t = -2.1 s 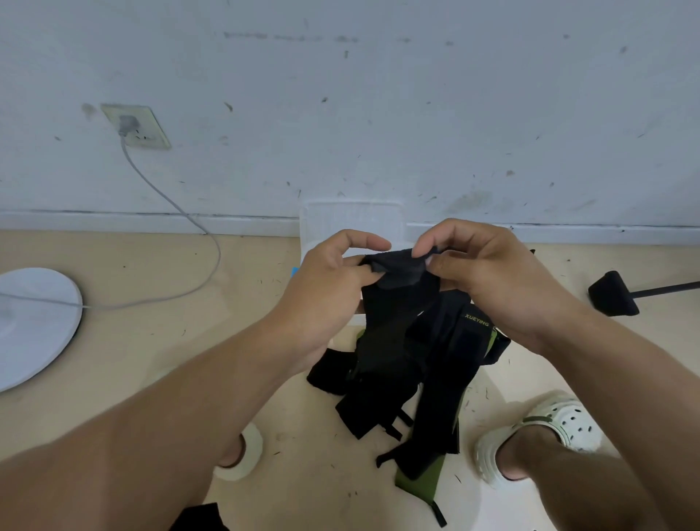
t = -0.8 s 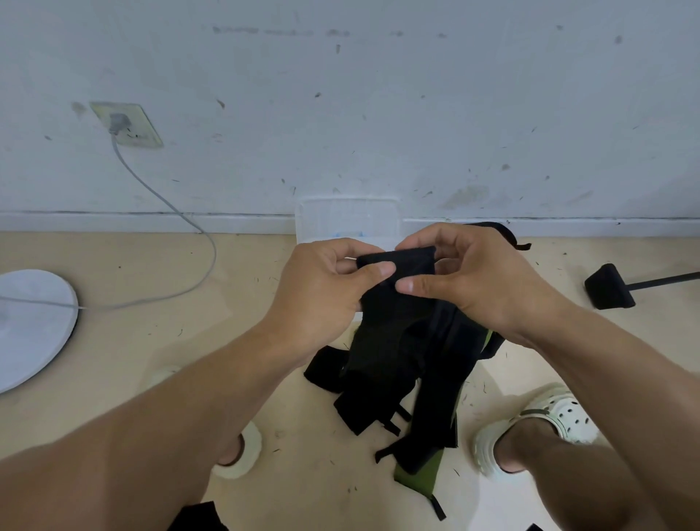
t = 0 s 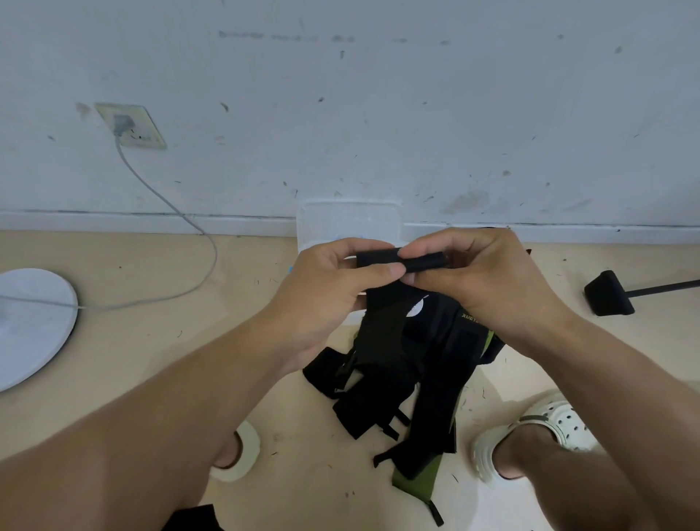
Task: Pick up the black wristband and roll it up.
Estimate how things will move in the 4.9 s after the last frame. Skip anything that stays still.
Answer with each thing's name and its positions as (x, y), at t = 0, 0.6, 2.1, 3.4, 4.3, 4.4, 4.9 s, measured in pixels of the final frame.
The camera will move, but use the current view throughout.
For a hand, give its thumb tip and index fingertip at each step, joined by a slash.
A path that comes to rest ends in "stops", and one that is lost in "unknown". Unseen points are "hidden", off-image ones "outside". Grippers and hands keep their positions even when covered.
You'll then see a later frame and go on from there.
black wristband: (386, 307) (390, 312) (395, 304) (392, 297) (399, 299) (399, 299) (395, 291)
left hand: (394, 271)/(396, 255) (398, 273)/(386, 265) (392, 264)/(396, 257) (397, 284)/(391, 238) (402, 236)/(413, 254) (397, 240)/(408, 260) (397, 267)/(388, 236)
right hand: (404, 278)/(401, 254) (401, 280)/(392, 260) (410, 271)/(413, 246) (413, 266)/(403, 233) (403, 272)/(413, 240) (404, 276)/(411, 245) (413, 268)/(400, 226)

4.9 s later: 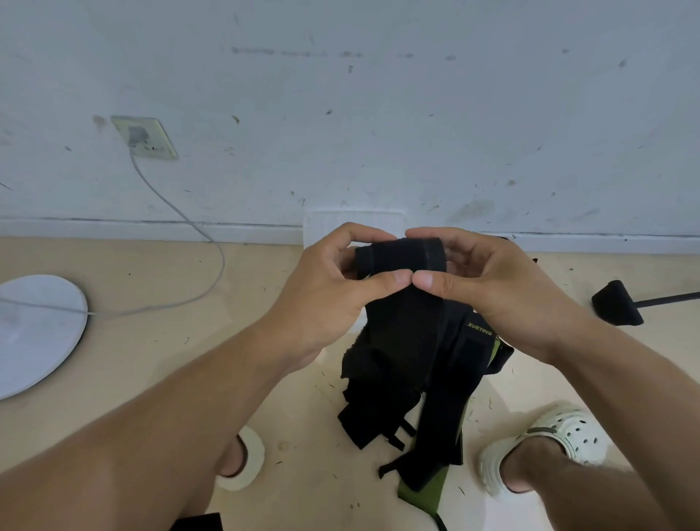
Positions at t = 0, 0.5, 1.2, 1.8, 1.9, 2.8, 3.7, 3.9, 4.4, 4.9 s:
black wristband: (402, 301) (406, 302) (406, 299) (398, 299) (398, 299) (400, 289) (395, 292) (391, 297) (398, 289) (400, 282)
left hand: (405, 277)/(396, 246) (407, 280)/(393, 261) (403, 250)/(414, 263) (394, 257)/(402, 252) (394, 258)/(400, 251) (395, 242)/(382, 224) (392, 261)/(395, 244) (399, 277)/(395, 243) (397, 297)/(390, 222) (403, 282)/(403, 254)
right hand: (421, 279)/(408, 236) (423, 271)/(409, 248) (418, 270)/(419, 238) (416, 257)/(404, 220) (410, 247)/(406, 212) (404, 276)/(402, 227) (404, 285)/(407, 228) (414, 257)/(399, 227) (411, 267)/(402, 236) (414, 269)/(415, 214)

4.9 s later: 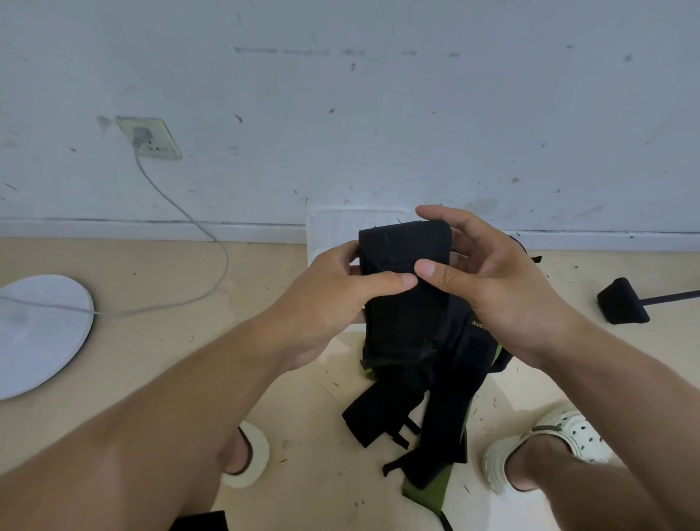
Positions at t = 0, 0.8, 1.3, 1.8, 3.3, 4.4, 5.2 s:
black wristband: (405, 279) (406, 286) (405, 288) (399, 284) (404, 282) (419, 282) (402, 284)
left hand: (408, 280)/(407, 252) (395, 242)/(413, 253) (393, 244)/(408, 252) (398, 257)/(393, 235) (399, 238)/(405, 250) (420, 312)/(410, 250) (417, 311)/(404, 256)
right hand: (419, 266)/(419, 212) (415, 285)/(420, 236) (416, 288)/(417, 244) (430, 251)/(412, 224) (414, 294)/(427, 242) (414, 327)/(411, 264) (402, 280)/(406, 252)

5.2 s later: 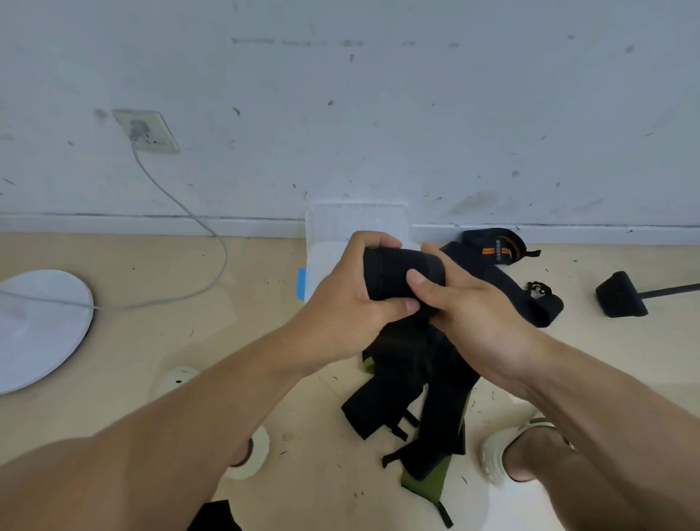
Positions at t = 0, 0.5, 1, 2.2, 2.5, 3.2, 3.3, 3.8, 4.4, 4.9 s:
black wristband: (400, 276) (414, 265) (401, 269) (406, 270) (409, 274) (393, 291) (395, 288) (382, 296) (385, 264) (352, 344)
left hand: (415, 303)/(402, 247) (402, 231)/(413, 239) (411, 269)/(402, 229) (400, 296)/(399, 237) (419, 256)/(402, 228) (368, 253)/(379, 248) (360, 250)/(381, 264) (342, 248)/(361, 289) (357, 241)/(355, 269) (364, 363)/(349, 338)
right hand: (399, 271)/(404, 244) (422, 279)/(421, 219) (422, 248)/(410, 234) (427, 234)/(395, 250) (422, 255)/(407, 239) (389, 262)/(401, 231) (385, 273)/(403, 234) (376, 261)/(374, 279) (393, 251)/(383, 258) (351, 346)/(362, 338)

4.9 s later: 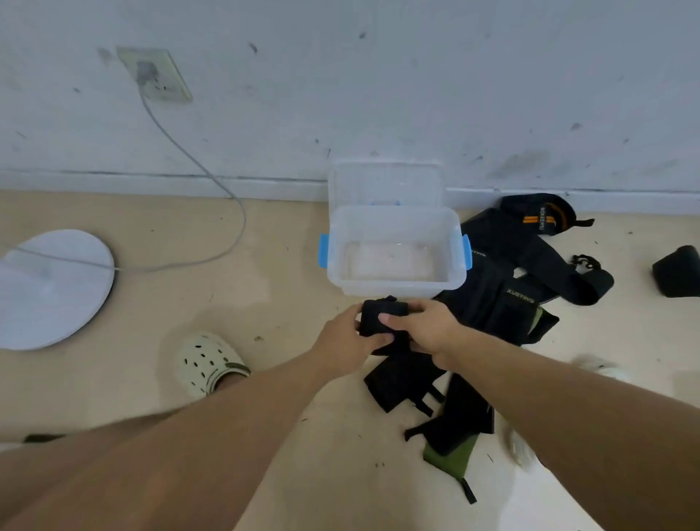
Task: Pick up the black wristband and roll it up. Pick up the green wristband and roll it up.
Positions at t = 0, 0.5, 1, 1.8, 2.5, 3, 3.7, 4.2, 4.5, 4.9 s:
black wristband: (381, 316) (351, 324) (350, 313) (351, 309) (353, 324) stops
green wristband with black patch: (408, 322) (408, 322) (408, 322) (408, 322) (414, 309) (484, 294) (466, 334) (489, 365) (465, 370) (450, 361)
left hand: (392, 337)/(376, 310) (359, 339)/(344, 326) (352, 329)/(343, 316) (353, 321)/(340, 314) (384, 350)/(378, 325) (465, 307)/(446, 254) (481, 263)/(452, 245) (454, 273)/(460, 299) (464, 272)/(462, 321) (470, 280)/(439, 311)
right hand: (379, 319)/(390, 310) (357, 333)/(363, 323) (356, 318)/(368, 317) (360, 312)/(370, 310) (437, 321)/(427, 309) (529, 258)/(512, 253) (514, 346)/(564, 238) (515, 284)/(497, 297) (503, 303)/(507, 295) (481, 311)/(485, 325)

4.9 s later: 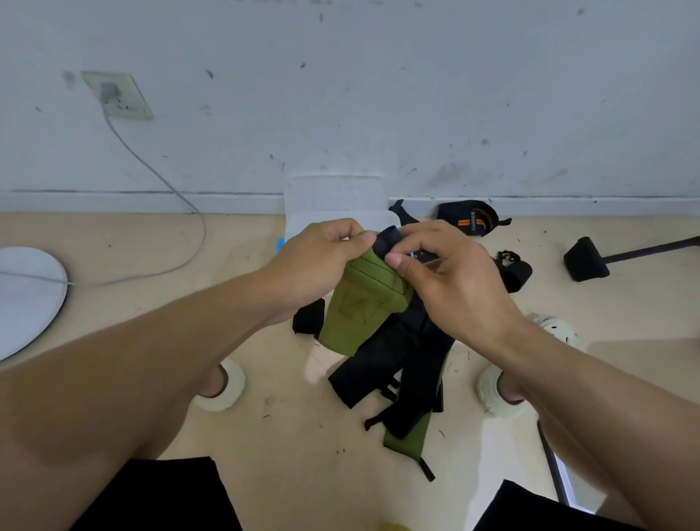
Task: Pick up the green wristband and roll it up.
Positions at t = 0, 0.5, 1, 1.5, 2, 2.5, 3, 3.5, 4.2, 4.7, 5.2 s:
green wristband with black patch: (364, 290) (336, 317) (368, 282) (356, 339) (367, 341) (347, 288) (335, 319) (319, 276) (246, 253) (329, 255) (341, 253)
green wristband with black patch: (407, 438) (407, 438) (407, 438) (407, 438) (399, 424) (500, 213) (376, 255) (373, 244) (376, 273) (337, 337) (367, 302)
left hand: (378, 231)/(361, 262) (362, 253)/(351, 265) (358, 245)/(372, 249) (388, 283)/(370, 301) (398, 293)/(381, 317) (352, 222)/(353, 249) (358, 186)/(377, 228) (359, 216)/(346, 205) (210, 144)/(210, 161) (339, 215)/(335, 225) (373, 290)/(368, 244)
right hand: (390, 255)/(389, 262) (442, 225)/(423, 239) (410, 230)/(398, 243) (434, 379)/(433, 380) (402, 417)/(410, 426) (541, 128)/(542, 146) (382, 217)/(392, 230) (395, 170)/(384, 200) (377, 265)/(375, 274) (360, 324)/(342, 299) (398, 269)/(417, 236)

